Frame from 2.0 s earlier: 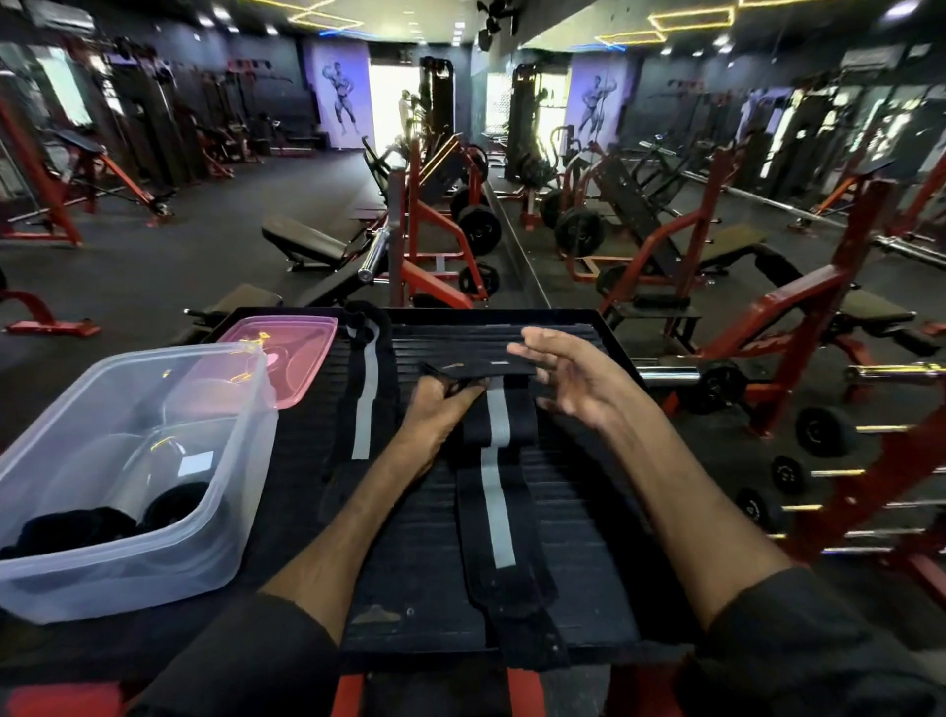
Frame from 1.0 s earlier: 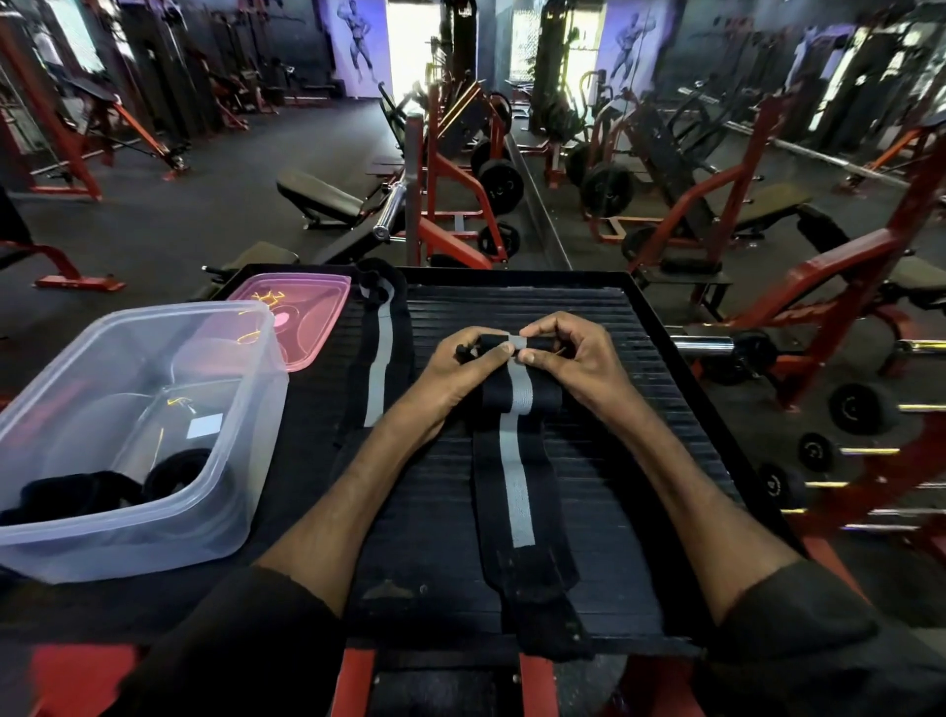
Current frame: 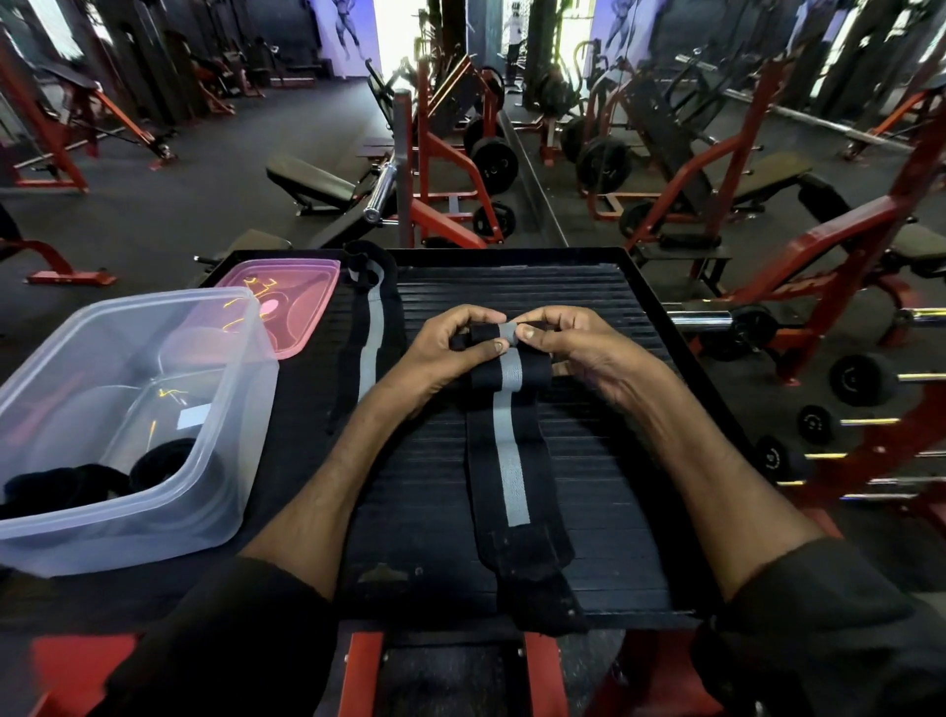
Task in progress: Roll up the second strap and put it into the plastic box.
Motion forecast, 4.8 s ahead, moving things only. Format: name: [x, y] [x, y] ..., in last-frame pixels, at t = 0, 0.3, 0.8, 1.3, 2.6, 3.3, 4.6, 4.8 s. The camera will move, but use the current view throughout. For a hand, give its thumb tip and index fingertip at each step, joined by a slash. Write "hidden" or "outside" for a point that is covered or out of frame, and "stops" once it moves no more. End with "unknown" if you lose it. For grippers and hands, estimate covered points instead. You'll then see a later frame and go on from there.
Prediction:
left hand: [502, 341]/[502, 324] [498, 337]/[497, 330] [503, 339]/[496, 313] [498, 332]/[497, 314] [497, 348]/[494, 318] [487, 365]/[490, 339] [498, 374]/[495, 355] [499, 384]/[494, 361]
right hand: [515, 331]/[507, 332] [512, 340]/[509, 320] [525, 309]/[511, 301] [517, 313]/[509, 311] [522, 318]/[512, 310] [514, 361]/[506, 337] [538, 389]/[516, 353] [532, 394]/[510, 355]

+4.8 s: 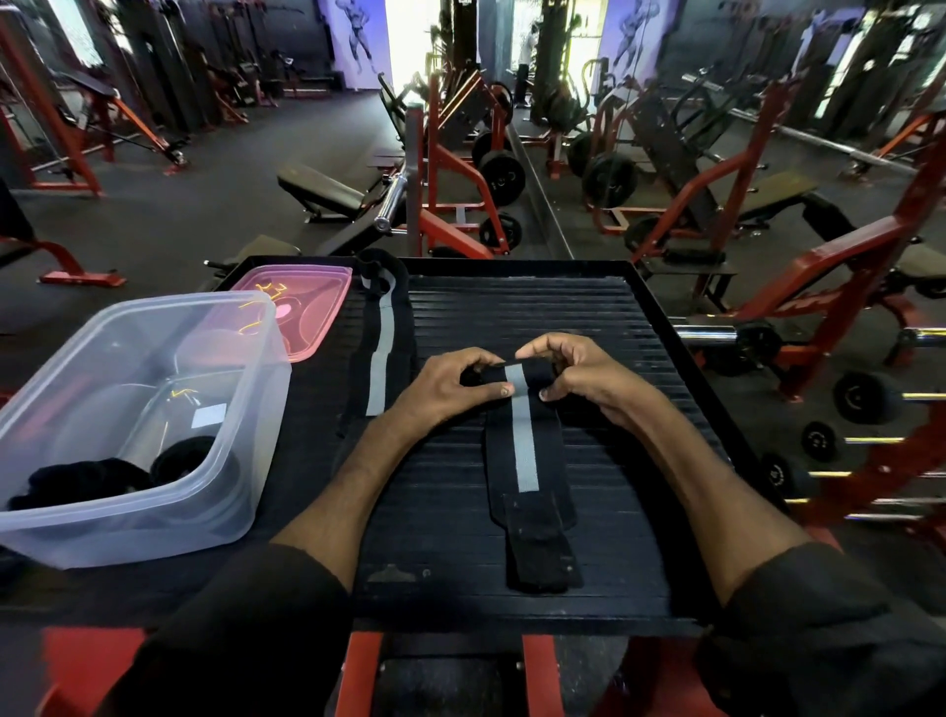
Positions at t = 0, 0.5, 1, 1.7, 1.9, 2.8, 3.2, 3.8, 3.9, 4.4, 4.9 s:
black wrist strap with grey stripe: [525, 451] [524, 453] [524, 434] [527, 413] [526, 411] [525, 416] [522, 400] [511, 387] [512, 383] [523, 373] [517, 368]
left hand: [508, 392]/[503, 369] [512, 408]/[505, 375] [514, 394]/[504, 363] [516, 384]/[502, 347] [522, 386]/[502, 347] [518, 396]/[508, 350] [511, 401]/[509, 364] [507, 399]/[504, 347] [506, 395]/[506, 344] [520, 388]/[510, 364] [520, 397]/[505, 346]
right hand: [539, 402]/[519, 364] [515, 393]/[518, 386] [529, 375]/[521, 343] [523, 342]/[520, 342] [521, 347]/[520, 338] [524, 355]/[515, 359] [530, 402]/[522, 355] [521, 360]/[510, 361] [523, 359]/[514, 356] [536, 385]/[521, 336] [526, 371]/[514, 349]

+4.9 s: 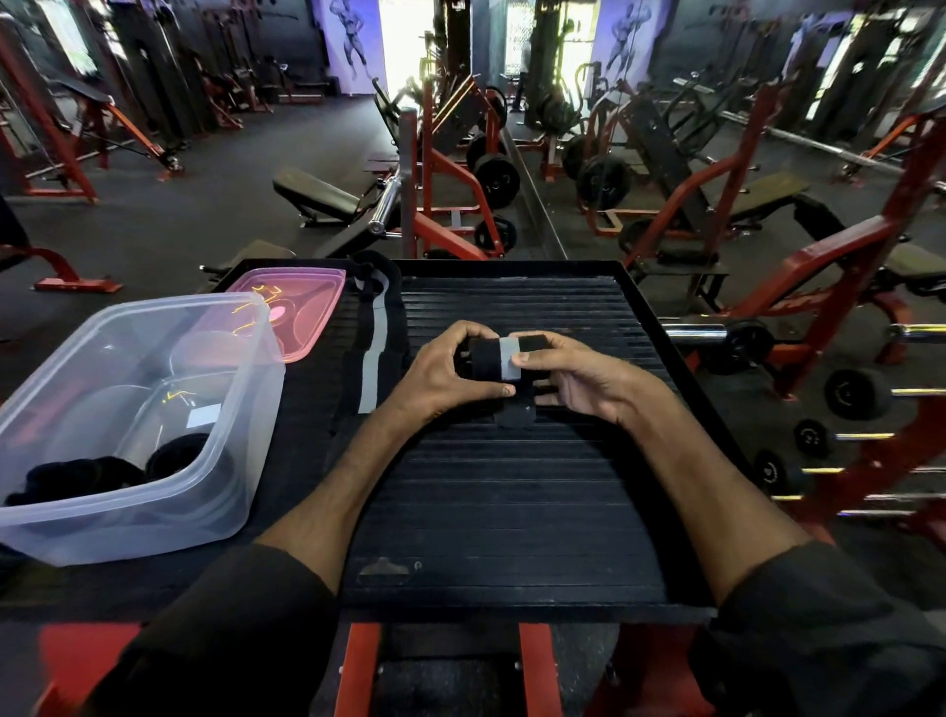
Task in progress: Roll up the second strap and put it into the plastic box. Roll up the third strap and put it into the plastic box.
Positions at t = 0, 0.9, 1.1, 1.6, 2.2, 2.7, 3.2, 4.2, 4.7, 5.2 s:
black wrist strap with grey stripe: [507, 365] [513, 350] [515, 348] [510, 355] [452, 330] [229, 323] [226, 308] [494, 348] stops
black wrist strap with grey stripe: [374, 352] [374, 352] [374, 352] [374, 352] [374, 352] [374, 352] [374, 352] [376, 368] [377, 421] [435, 445]
left hand: [510, 393]/[495, 344] [509, 379]/[499, 343] [512, 381]/[500, 331] [511, 394]/[499, 324] [441, 358]/[440, 280] [204, 326]/[184, 265] [178, 291]/[179, 255] [371, 350]/[358, 385] [368, 369]/[381, 388] [355, 386]/[337, 378]
right hand: [515, 367]/[504, 347] [520, 389]/[504, 331] [526, 351]/[509, 320] [499, 365]/[510, 346] [468, 370]/[452, 322] [251, 367]/[233, 302] [244, 352]/[239, 283] [492, 324]/[513, 275] [390, 424]/[384, 393] [459, 469]/[441, 432]

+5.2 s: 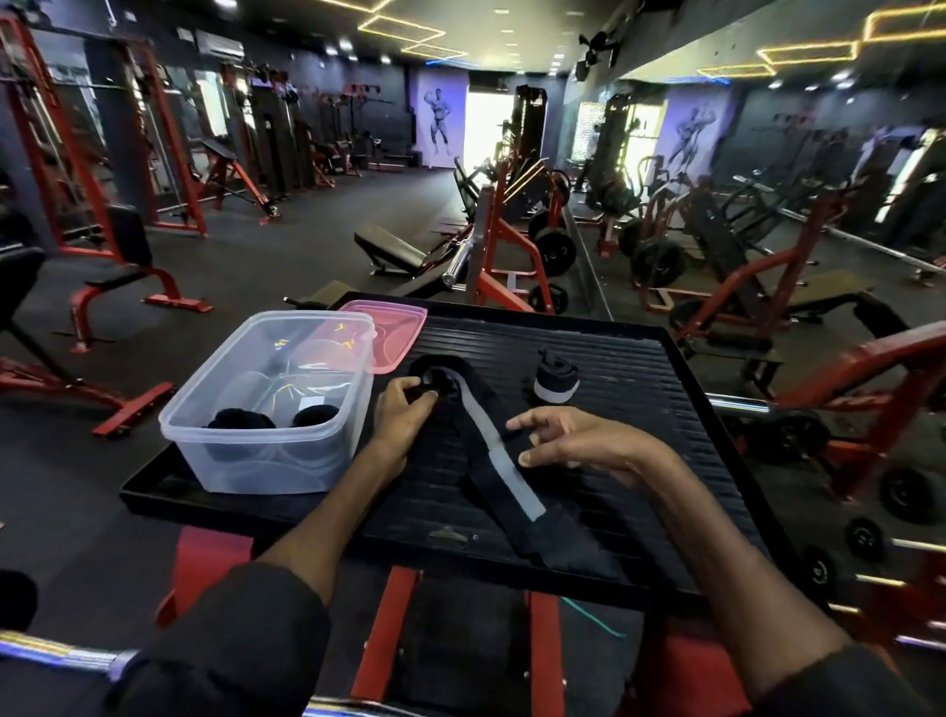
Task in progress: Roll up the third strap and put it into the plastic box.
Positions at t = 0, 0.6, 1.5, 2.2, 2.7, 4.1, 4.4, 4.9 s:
black wrist strap with grey stripe: [495, 451] [501, 441] [496, 439] [483, 430] [489, 429] [490, 440] [494, 450] [498, 455]
left hand: [440, 393]/[422, 388] [421, 400]/[413, 387] [493, 338]/[501, 331] [495, 340]/[492, 320] [498, 343]/[496, 319] [493, 348]/[495, 329] [478, 370]/[480, 353] [458, 384]/[456, 362]
right hand: [520, 461]/[505, 435] [456, 376]/[440, 345] [533, 337]/[530, 297] [510, 338]/[509, 318] [517, 318]/[510, 309] [512, 333]/[501, 347] [495, 360]/[489, 346] [482, 353]/[476, 339]

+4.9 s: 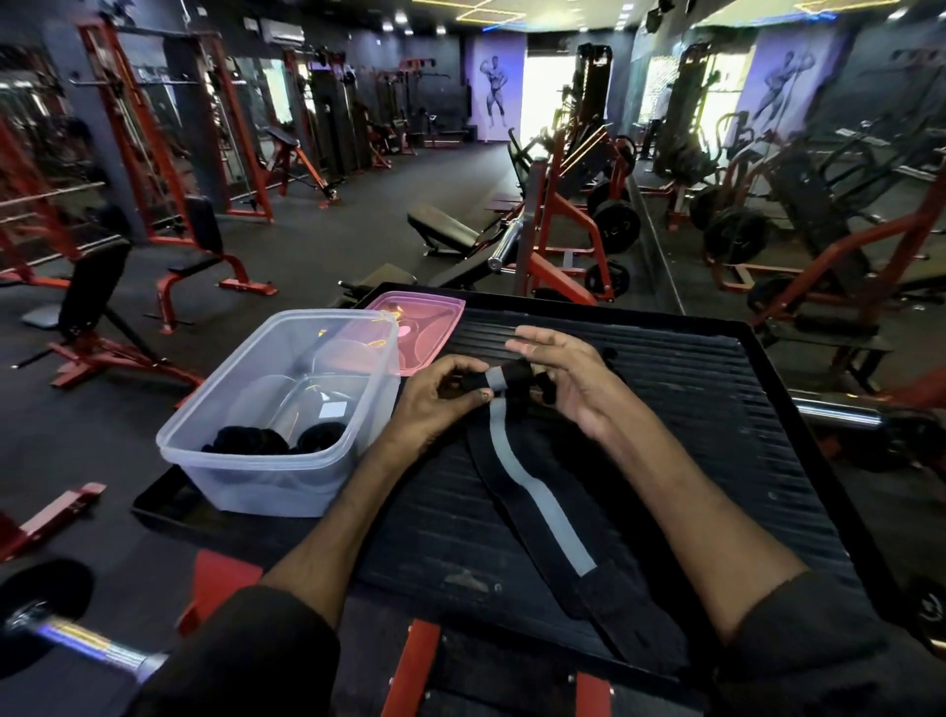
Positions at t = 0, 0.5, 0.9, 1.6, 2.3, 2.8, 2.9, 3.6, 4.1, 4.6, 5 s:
black wrist strap with grey stripe: [529, 485] [535, 490] [540, 494] [526, 501] [536, 502] [525, 487] [526, 484] [527, 484] [525, 476] [524, 462] [520, 444]
left hand: [487, 396]/[485, 371] [491, 381]/[493, 368] [496, 411]/[491, 390] [495, 425]/[489, 394] [499, 428]/[495, 397] [505, 413]/[503, 378] [511, 401]/[507, 375] [510, 417]/[500, 386] [501, 424]/[501, 394] [505, 438]/[496, 397] [504, 424]/[499, 387]
right hand: [515, 361]/[508, 344] [505, 387]/[499, 373] [511, 399]/[504, 380] [510, 393]/[510, 401] [519, 393]/[512, 370] [519, 391]/[516, 385] [518, 396]/[514, 383] [525, 380]/[512, 375] [518, 410]/[516, 391] [518, 399]/[510, 375] [519, 395]/[516, 388]

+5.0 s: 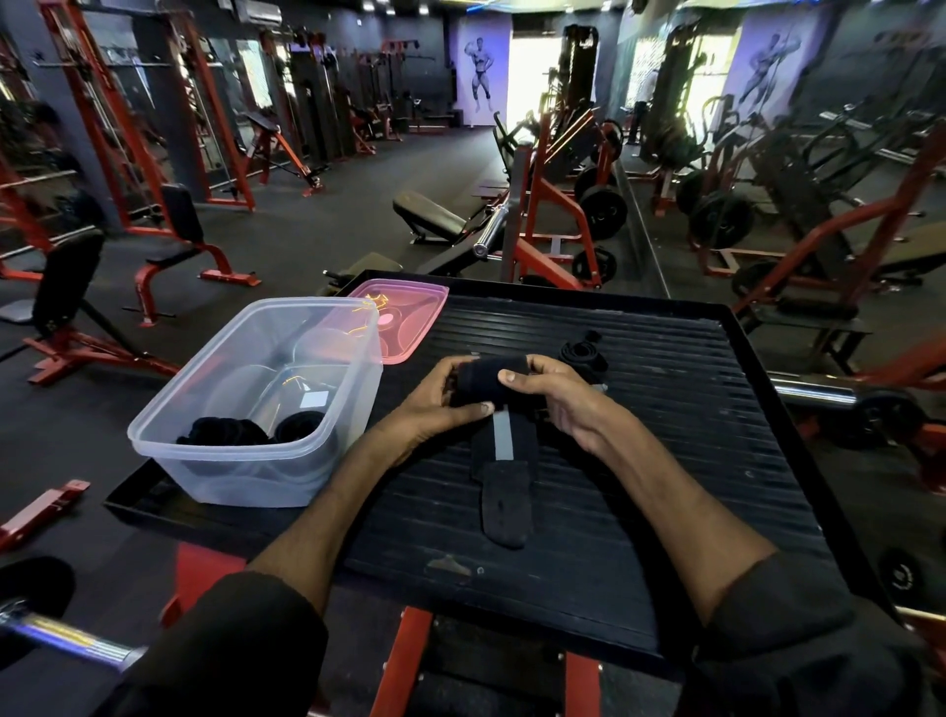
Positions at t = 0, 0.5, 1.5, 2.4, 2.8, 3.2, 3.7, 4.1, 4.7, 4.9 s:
black wrist strap with grey stripe: [503, 429] [501, 416] [502, 405] [489, 397] [493, 383] [488, 368] [491, 384] [502, 356] [476, 355] [487, 382]
left hand: [487, 410]/[481, 373] [491, 418]/[475, 376] [497, 414]/[480, 377] [492, 417]/[481, 371] [482, 379]/[490, 378] [496, 394]/[472, 358] [499, 419]/[483, 375] [490, 382]/[489, 363] [493, 369]/[475, 347] [507, 409]/[474, 378]
right hand: [501, 380]/[498, 373] [510, 385]/[501, 349] [508, 382]/[497, 349] [485, 394]/[486, 376] [491, 412]/[497, 362] [502, 378]/[498, 336] [503, 395]/[499, 342] [493, 394]/[503, 355] [551, 351]/[569, 309] [564, 355]/[606, 337]

